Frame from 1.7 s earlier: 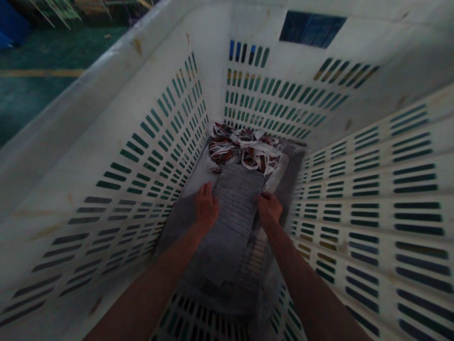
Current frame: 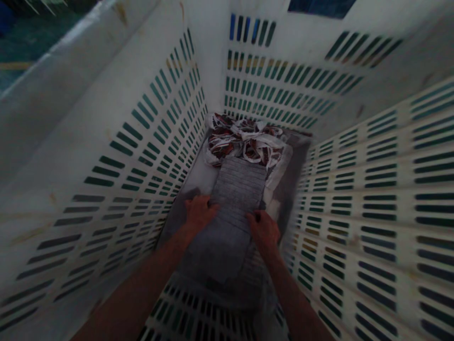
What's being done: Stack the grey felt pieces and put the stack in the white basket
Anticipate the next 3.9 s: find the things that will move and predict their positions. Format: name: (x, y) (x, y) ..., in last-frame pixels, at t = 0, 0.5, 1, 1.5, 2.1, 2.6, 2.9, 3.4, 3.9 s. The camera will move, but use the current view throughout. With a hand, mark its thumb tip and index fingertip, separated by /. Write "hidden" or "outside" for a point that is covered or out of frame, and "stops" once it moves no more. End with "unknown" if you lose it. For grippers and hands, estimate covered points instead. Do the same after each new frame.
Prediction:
left hand: (217, 204)/(211, 200) (215, 204)/(210, 207) (215, 205)/(209, 205) (211, 213)/(206, 206) (208, 220)/(204, 215) (207, 222)/(204, 214) (209, 219)/(204, 214) (211, 218)/(207, 214) unknown
right hand: (250, 214)/(254, 214) (250, 214)/(253, 216) (250, 214)/(254, 216) (253, 222)/(255, 219) (242, 236)/(244, 230) (246, 232)/(245, 233) (246, 232)/(246, 233) (251, 232)/(250, 227) outside

